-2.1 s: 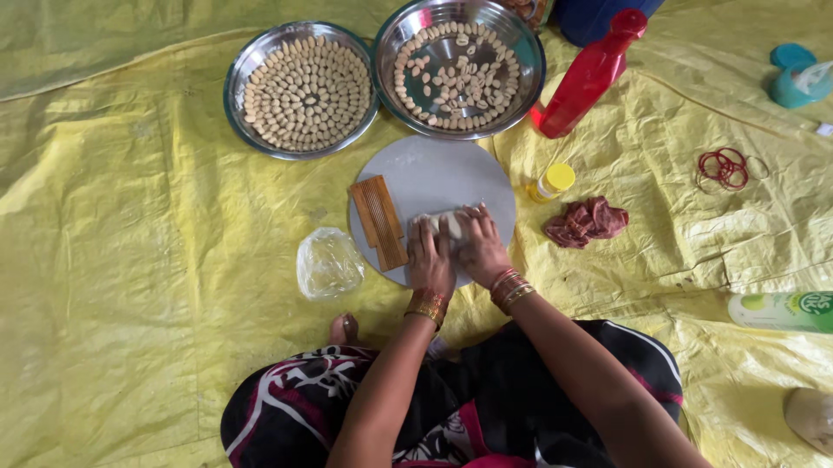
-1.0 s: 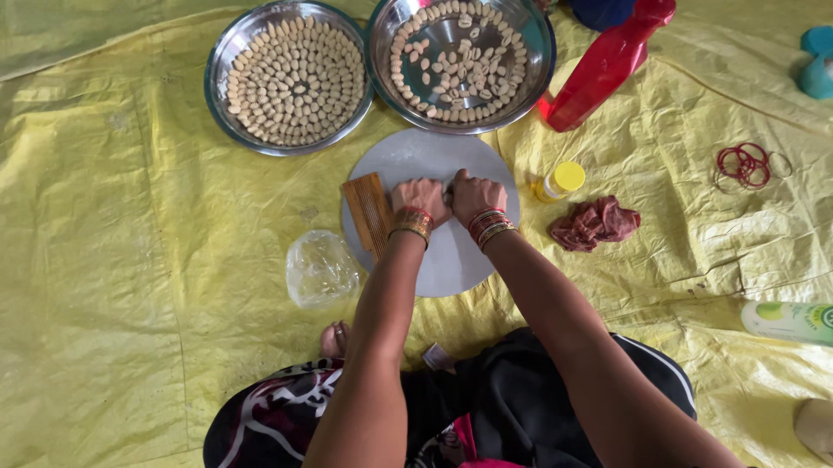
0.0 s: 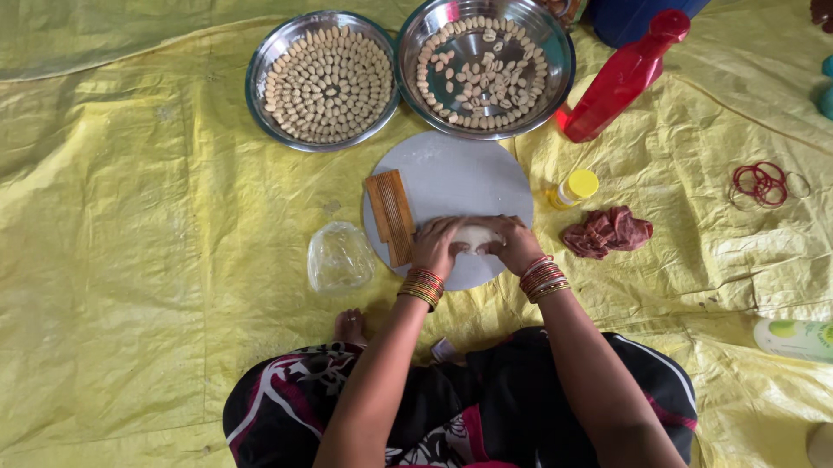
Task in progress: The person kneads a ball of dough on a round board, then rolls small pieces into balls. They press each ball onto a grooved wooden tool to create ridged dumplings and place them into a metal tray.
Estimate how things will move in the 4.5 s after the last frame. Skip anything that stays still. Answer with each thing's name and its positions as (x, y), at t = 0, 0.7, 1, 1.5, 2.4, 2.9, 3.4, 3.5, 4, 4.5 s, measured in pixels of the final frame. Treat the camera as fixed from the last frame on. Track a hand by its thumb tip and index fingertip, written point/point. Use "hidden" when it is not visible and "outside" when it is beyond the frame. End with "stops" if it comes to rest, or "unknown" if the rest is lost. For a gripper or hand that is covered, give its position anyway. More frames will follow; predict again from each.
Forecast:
pale dough lump: (474, 237) (465, 219) (466, 212) (462, 243) (462, 236) (456, 214) (472, 245) (475, 246) (465, 252) (457, 233)
left hand: (467, 240)/(464, 216) (461, 226)/(456, 214) (462, 224)/(453, 220) (451, 224)/(455, 225) (461, 246)/(459, 206) (442, 202)/(446, 195) (449, 253)/(473, 217) (468, 261)/(475, 223) (461, 272)/(463, 232) (447, 245)/(444, 229)
right hand: (478, 252)/(474, 219) (467, 217)/(479, 211) (469, 213)/(481, 214) (488, 254)/(478, 225) (475, 247)/(463, 213) (470, 210)/(470, 196) (476, 256)/(477, 225) (473, 257)/(478, 231) (469, 270)/(464, 224) (465, 239)/(468, 219)

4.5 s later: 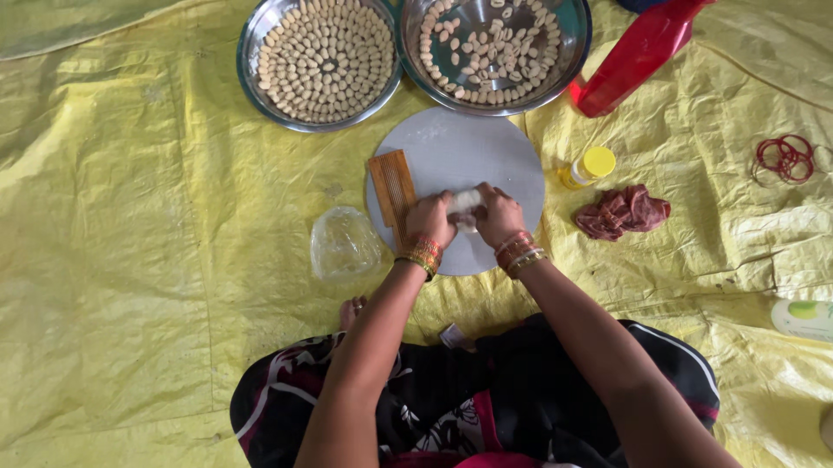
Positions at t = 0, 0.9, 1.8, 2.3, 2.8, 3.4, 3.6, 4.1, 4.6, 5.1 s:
pale dough lump: (465, 204) (479, 222) (473, 209) (474, 196) (488, 238) (462, 275) (458, 270) (458, 269) (448, 280) (469, 247)
left hand: (454, 217)/(450, 200) (478, 237)/(465, 197) (461, 228)/(460, 201) (453, 195)/(452, 190) (477, 271)/(473, 223) (483, 241)/(493, 223) (459, 227)/(456, 198) (454, 247)/(472, 203) (462, 254)/(453, 218) (469, 232)/(442, 212)
right hand: (472, 210)/(476, 189) (481, 240)/(481, 205) (473, 218)/(483, 202) (480, 203)/(491, 191) (498, 253)/(491, 220) (480, 252)/(473, 222) (470, 282)/(462, 232) (473, 262)/(468, 234) (466, 279)/(455, 252) (476, 239)/(469, 236)

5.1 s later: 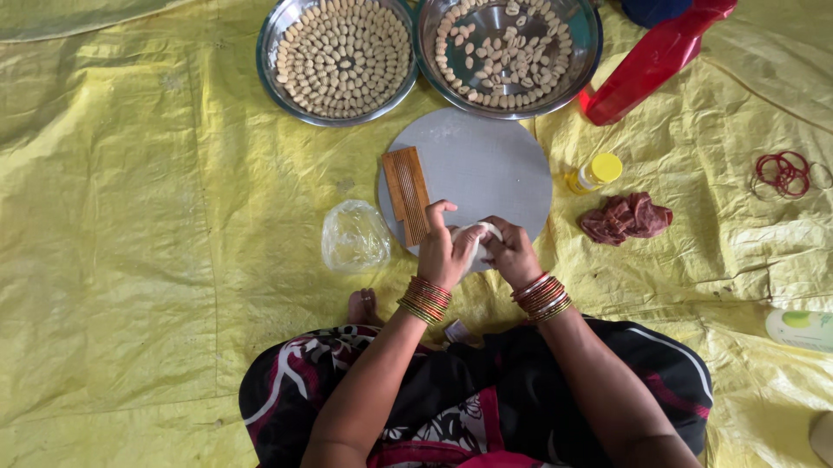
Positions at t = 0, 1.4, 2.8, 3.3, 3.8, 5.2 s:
pale dough lump: (474, 243) (483, 226) hidden (481, 249) (447, 252) hidden
torn dough portion: hidden (371, 226) (372, 244) stops
left hand: (475, 227)/(449, 209) (372, 219)/(349, 210) (480, 228)/(484, 209) (456, 218)/(452, 193) (420, 181)/(461, 174) (468, 340)/(462, 332)
right hand: (481, 235)/(474, 233) (484, 241)/(483, 229) (507, 215)/(499, 185) (499, 232)/(472, 210) (455, 265)/(453, 217) (486, 259)/(491, 217)

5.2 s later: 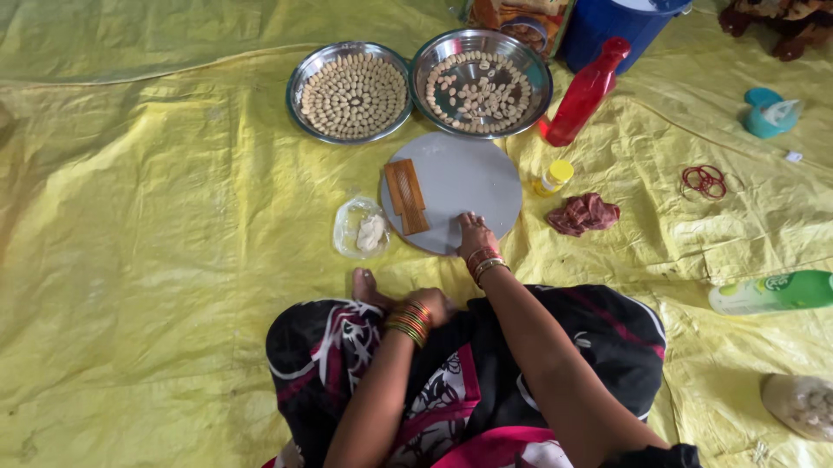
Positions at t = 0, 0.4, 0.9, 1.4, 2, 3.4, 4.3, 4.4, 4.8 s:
pale dough lump: hidden hidden (446, 270) (405, 227) hidden (404, 219) stops
round grey board: (452, 194) (452, 194) (452, 194) (450, 196) (446, 207) (433, 201) stops
left hand: (444, 313)/(438, 310) (500, 363)/(493, 357) (464, 285)/(449, 278) (416, 229)/(404, 209) (424, 251)/(415, 231) (403, 192)/(411, 191) (412, 204)/(407, 193) (411, 203)/(407, 192) (408, 212)/(406, 193)
right hand: (458, 253)/(461, 218) (462, 250)/(467, 214) (459, 263)/(466, 232) (462, 168)/(492, 154) (453, 166)/(486, 150) (413, 221)/(404, 203) (419, 211)/(411, 205) (414, 209)/(408, 205) (421, 208)/(416, 201)

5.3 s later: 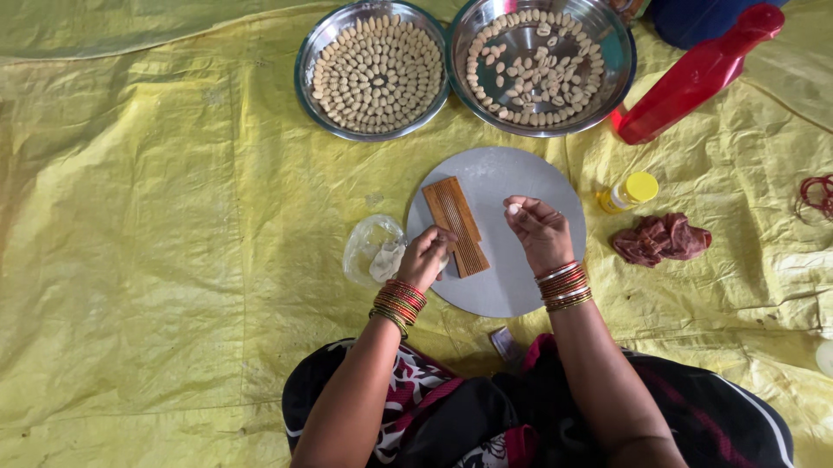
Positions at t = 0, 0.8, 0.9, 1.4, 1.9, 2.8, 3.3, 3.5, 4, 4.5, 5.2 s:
pale dough lump: (440, 264) hidden hidden hidden (422, 246) hidden hidden hidden (414, 245) stops
grooved wooden tool: (456, 226) (456, 226) (456, 226) (456, 226) (456, 226) (477, 247) (471, 245) (470, 244) (462, 232) (459, 223) (458, 225)
small dough piece: (514, 209) (507, 213) (505, 216) (503, 216) (492, 229) (522, 216) (521, 232) (520, 231) (516, 220) (471, 231) (477, 229)
left hand: (445, 240)/(456, 241) (456, 256)/(451, 258) (455, 255)/(450, 258) (455, 256)/(449, 258) (434, 241)/(426, 235) (457, 288)/(423, 283) (442, 269)/(414, 270) (444, 267)/(414, 265) (441, 236)/(434, 247) (440, 232)/(435, 244) (435, 233)/(430, 244)
right hand: (517, 209)/(514, 202) (507, 212)/(500, 209) (507, 216)/(501, 206) (501, 214)/(495, 214) (494, 230)/(490, 233) (528, 223)/(520, 205) (522, 231)/(524, 224) (521, 232)/(521, 225) (517, 220)/(510, 215) (473, 229)/(472, 223) (479, 229)/(480, 223)

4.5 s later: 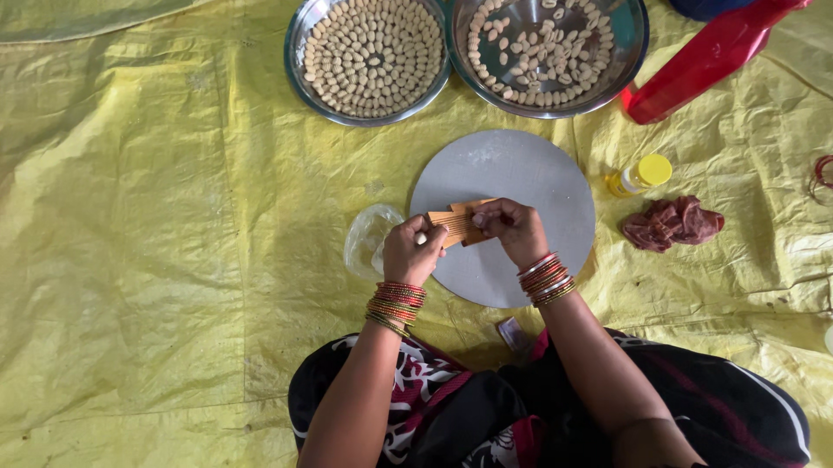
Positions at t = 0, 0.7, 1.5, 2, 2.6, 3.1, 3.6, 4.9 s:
small dough piece: (478, 221) (484, 218) (497, 213) (509, 211) (515, 205) (480, 219) (476, 221) (501, 215)
left hand: (445, 226)/(440, 239) (439, 226)/(434, 239) (438, 223)/(436, 234) (433, 224)/(431, 237) (424, 228)/(414, 238) (444, 228)/(433, 236) stops
right hand: (480, 219)/(479, 213) (486, 218)/(487, 212) (503, 213)/(502, 206) (519, 212)/(511, 207) (526, 208)/(518, 199) (485, 218)/(481, 212) (479, 219)/(480, 217) (508, 211)/(507, 209)

